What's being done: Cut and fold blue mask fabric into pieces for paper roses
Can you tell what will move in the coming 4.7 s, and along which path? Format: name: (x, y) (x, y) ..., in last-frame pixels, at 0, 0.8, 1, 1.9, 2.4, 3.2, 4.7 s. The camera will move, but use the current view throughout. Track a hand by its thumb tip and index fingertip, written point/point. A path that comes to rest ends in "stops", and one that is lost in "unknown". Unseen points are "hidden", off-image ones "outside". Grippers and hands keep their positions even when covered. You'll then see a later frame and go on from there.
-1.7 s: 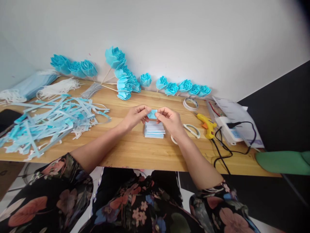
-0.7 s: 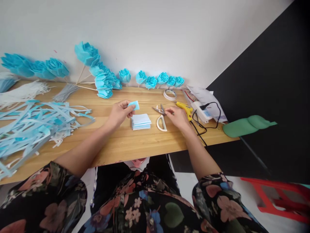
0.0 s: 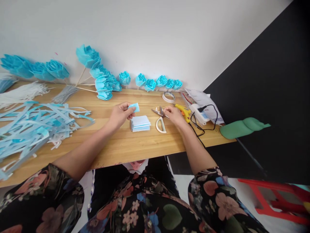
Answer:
small white tape strip: hidden (139, 110) (139, 109) (138, 108) (140, 104) (140, 103) hidden
right hand: (163, 111)/(163, 113) (141, 112)/(142, 115) (141, 112)/(142, 115) (140, 110)/(142, 114) (142, 105)/(143, 100) (142, 104)/(140, 95) (142, 109)/(133, 98)

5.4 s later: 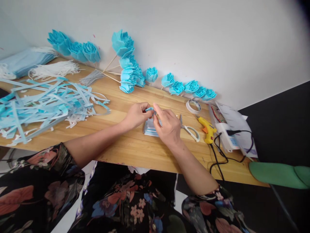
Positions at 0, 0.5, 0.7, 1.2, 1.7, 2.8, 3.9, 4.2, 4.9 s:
small blue mask fabric piece: (150, 110) (153, 111) (154, 111) (155, 112) (159, 107) (159, 108) (158, 110) stops
left hand: (153, 112)/(150, 115) (156, 111)/(152, 114) (159, 112)/(154, 114) (159, 113)/(154, 114) (157, 111)/(156, 113) (157, 110)/(154, 113) (157, 112)/(153, 115) (157, 112)/(154, 109) (159, 107)/(152, 115)
right hand: (157, 115)/(151, 101) (168, 109)/(167, 96) (162, 111)/(162, 98) (158, 115)/(157, 101) (162, 111)/(162, 99) (161, 111)/(159, 102) (157, 113)/(156, 109) (159, 111)/(159, 112) (158, 112)/(158, 114)

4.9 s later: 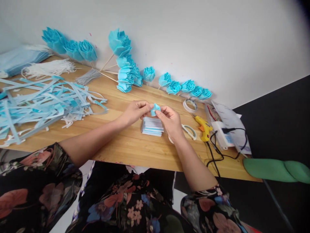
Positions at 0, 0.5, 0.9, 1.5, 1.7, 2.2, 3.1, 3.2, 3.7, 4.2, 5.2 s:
small white tape strip: hidden hidden hidden hidden (178, 118) (166, 119) (159, 114) (159, 114) (155, 112) (155, 112) hidden
left hand: (157, 106)/(150, 114) (155, 108)/(150, 112) (152, 105)/(148, 110) (151, 105)/(148, 109) (152, 106)/(148, 109) (156, 109)/(151, 113) (159, 111)/(155, 114) (159, 110)/(156, 114) (154, 107)/(152, 113) (156, 112)/(152, 114) (157, 114)/(149, 117)
right hand: (155, 111)/(156, 112) (159, 109)/(157, 113) (191, 104)/(186, 102) (177, 122)/(174, 122) (178, 121)/(177, 121) (169, 122)/(167, 124) (160, 115)/(157, 119) (159, 115)/(157, 118) (166, 110)/(163, 105) (156, 112)/(154, 102) (160, 111)/(157, 103)

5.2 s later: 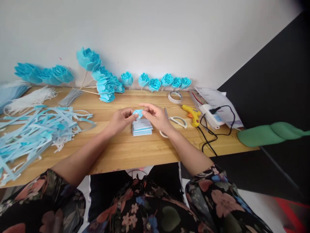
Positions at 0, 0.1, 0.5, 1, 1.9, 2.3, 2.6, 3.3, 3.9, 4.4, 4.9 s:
small white tape strip: hidden hidden hidden hidden hidden hidden hidden hidden (164, 112) (159, 113) (145, 111)
right hand: (143, 112)/(139, 105) (152, 104)/(148, 96) (166, 108)/(163, 106) (166, 114)/(164, 115) (167, 114)/(163, 111) (171, 116)/(164, 118) (166, 115)/(163, 113) (164, 115)/(163, 115) (166, 113)/(165, 115) (161, 110)/(159, 111) (150, 113)/(145, 113)

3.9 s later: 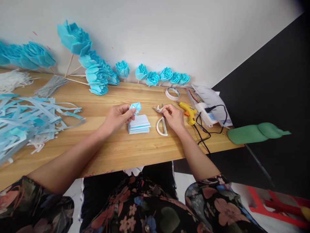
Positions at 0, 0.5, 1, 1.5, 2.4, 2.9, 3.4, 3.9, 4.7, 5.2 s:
small blue mask fabric piece: (135, 108) (137, 109) (136, 108) (137, 109) (137, 110) (137, 108) (140, 112) (140, 109) (138, 110) (140, 113)
small white tape strip: (161, 109) (158, 110) (143, 108) (143, 107) (140, 110) (141, 108) hidden hidden hidden hidden
left hand: (138, 109)/(133, 117) (139, 110)/(134, 118) (138, 109)/(135, 118) (140, 111)/(136, 121) (140, 111)/(137, 121) (139, 109)/(135, 120) (139, 111)/(133, 120) (139, 113)/(133, 118) (141, 114)/(136, 118) (141, 118)/(133, 122)
right hand: (163, 110)/(162, 111) (161, 107)/(158, 107) (149, 110)/(144, 109) (149, 111)/(142, 109) (146, 112)/(140, 111) (150, 108)/(145, 96) (141, 117)/(138, 102) (145, 111)/(141, 99) (144, 112)/(139, 102) (140, 116)/(138, 102)

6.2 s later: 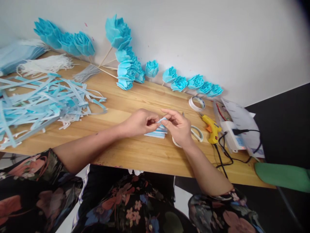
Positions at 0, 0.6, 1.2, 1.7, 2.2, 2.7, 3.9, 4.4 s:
small blue mask fabric piece: (162, 121) (162, 121) (163, 122) (162, 119) (162, 120) (162, 114) (162, 121) (162, 114)
left hand: (159, 124)/(152, 129) (160, 124)/(152, 129) (160, 124)/(155, 128) (160, 122)/(153, 127) (160, 122)/(154, 126) (160, 116)/(154, 120) (159, 122)/(155, 125) (159, 117)/(156, 120)
right hand: (160, 121)/(160, 111) (164, 118)/(161, 110) (169, 115)/(163, 109) (165, 117)/(162, 108) (168, 115)/(164, 107) (162, 118)/(161, 107) (166, 115)/(163, 107) (161, 119)/(161, 107)

